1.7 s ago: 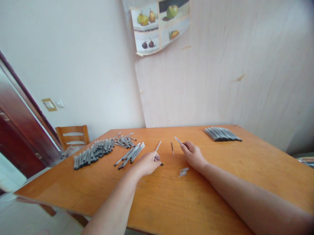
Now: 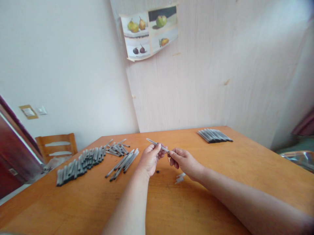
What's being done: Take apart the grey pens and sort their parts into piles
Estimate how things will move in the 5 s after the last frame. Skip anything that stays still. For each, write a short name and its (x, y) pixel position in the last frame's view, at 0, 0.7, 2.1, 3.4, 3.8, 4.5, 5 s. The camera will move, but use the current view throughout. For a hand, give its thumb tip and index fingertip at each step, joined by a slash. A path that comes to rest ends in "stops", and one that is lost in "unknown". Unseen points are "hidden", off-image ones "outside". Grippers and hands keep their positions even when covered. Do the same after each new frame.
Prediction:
grey pen (barrel): (158, 145) (157, 146) (157, 147) (155, 148) (149, 148) (148, 148) (151, 148)
small black pen tip: (170, 153) (169, 154) (169, 154) (169, 154) (168, 159) (163, 172) (163, 172)
left hand: (161, 144)/(162, 147) (162, 144)/(161, 149) (163, 145)/(161, 149) (159, 145)/(158, 149) (153, 145)/(153, 148) (153, 144)/(152, 148) (156, 145)/(156, 149)
right hand: (169, 152)/(171, 159) (169, 152)/(169, 160) (169, 156)/(170, 157) (170, 157)/(172, 158) (169, 161)/(170, 162) (166, 173)/(165, 173) (170, 156)/(170, 156)

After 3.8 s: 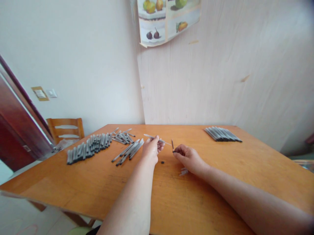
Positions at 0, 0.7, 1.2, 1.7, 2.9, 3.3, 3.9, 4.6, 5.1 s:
grey pen (barrel): (156, 139) (154, 139) (157, 139) (144, 137) (147, 141) (149, 142) (152, 143) (154, 144) (155, 143)
small black pen tip: (174, 151) (168, 163) stops
thin black ink refill: (168, 144) (167, 144) (170, 146) (166, 144) (175, 145) stops
left hand: (160, 136)/(159, 139) (159, 135)/(158, 139) (163, 137)/(162, 140) (151, 133)/(150, 138) (150, 141)/(151, 143) unknown
right hand: (175, 153)/(175, 154) (170, 164)/(170, 164) (176, 148)/(176, 149) (177, 149)/(178, 152) (182, 150)/(179, 148) (181, 151)/(176, 147) (182, 150)/(179, 146) stops

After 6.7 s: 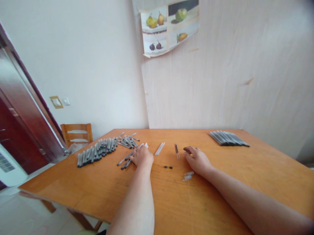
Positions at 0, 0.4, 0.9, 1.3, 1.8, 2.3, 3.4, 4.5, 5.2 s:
grey pen (barrel): (140, 153) (145, 154) (151, 147) (172, 149) (176, 150) (176, 151) (168, 146) (166, 149) (168, 145)
clear pen cap: hidden (150, 149) (155, 141) (178, 144) (184, 146) (185, 147) (189, 153) (189, 169) (189, 169)
small black pen tip: hidden hidden hidden hidden hidden hidden hidden (171, 160) (178, 154)
left hand: (145, 151)/(146, 148) (147, 153)/(147, 149) (152, 147)/(153, 146) (172, 149)/(174, 148) (181, 151)/(183, 152) (181, 151)/(184, 152) (171, 145)/(172, 146) (165, 142)/(165, 142) (166, 140)/(165, 141)
right hand: (186, 153)/(184, 151) (186, 154)/(184, 151) (186, 153)/(184, 150) (185, 145)/(182, 148) (183, 144)/(182, 151) (183, 145)/(182, 150) (188, 153)/(188, 154) (185, 161)/(186, 163) (178, 156)/(180, 162)

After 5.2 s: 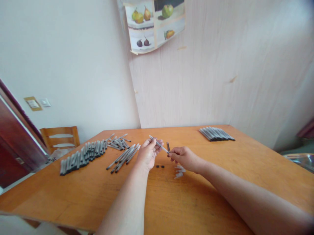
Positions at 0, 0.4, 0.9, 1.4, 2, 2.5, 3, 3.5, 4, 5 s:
left hand: (157, 140)/(156, 141) (157, 139)/(155, 141) (156, 139)/(154, 142) (158, 139)/(157, 142) (164, 143)/(163, 144) stops
right hand: (169, 155)/(171, 160) (171, 154)/(173, 159) (170, 153)/(172, 158) (171, 152)/(172, 155) stops

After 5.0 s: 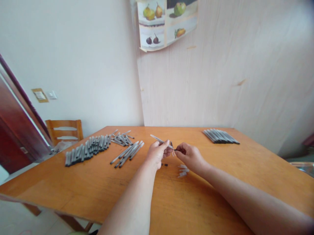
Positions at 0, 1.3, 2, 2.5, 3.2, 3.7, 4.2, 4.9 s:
grey pen (barrel): (162, 142) (155, 142) (140, 140) (144, 139) (148, 144) (152, 145) stops
small black pen tip: (175, 149) (170, 166) stops
thin black ink refill: hidden (170, 150) (170, 144) (177, 146) (174, 148) stops
left hand: (170, 141)/(168, 144) (161, 140)/(160, 143) (148, 137)/(147, 141) (148, 145)/(146, 146) (145, 150)/(147, 148) (147, 151)/(149, 151) (143, 148)/(143, 146) (145, 151)/(146, 151)
right hand: (177, 153)/(177, 153) (176, 156)/(177, 158) (181, 151)/(182, 154) (183, 151)/(185, 155) (181, 153)/(176, 149) (183, 153)/(178, 147) (184, 152)/(180, 146) (184, 151)/(180, 147)

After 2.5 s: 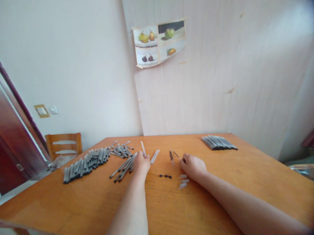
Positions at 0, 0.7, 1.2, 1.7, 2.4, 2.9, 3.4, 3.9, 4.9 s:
grey pen (barrel): (143, 149) (147, 155) (151, 155) (151, 156) (151, 156) (153, 156) stops
grey pen with clear cap: hidden hidden hidden hidden hidden hidden (135, 163) (139, 164) (170, 158)
left hand: (147, 156)/(146, 157) (145, 161)/(146, 159) (146, 162)/(149, 162) (142, 159)/(143, 157) (145, 162)/(145, 162) (148, 162)/(148, 164) (140, 162)/(139, 158) (142, 162)/(140, 161) (173, 158)/(175, 159)
right hand: (182, 160)/(184, 164) (181, 162)/(175, 158) (183, 162)/(177, 157) (184, 161)/(179, 155) (184, 160)/(179, 156) (183, 160)/(180, 156) (183, 160)/(180, 156) (183, 160)/(180, 156) (178, 150)/(175, 155)

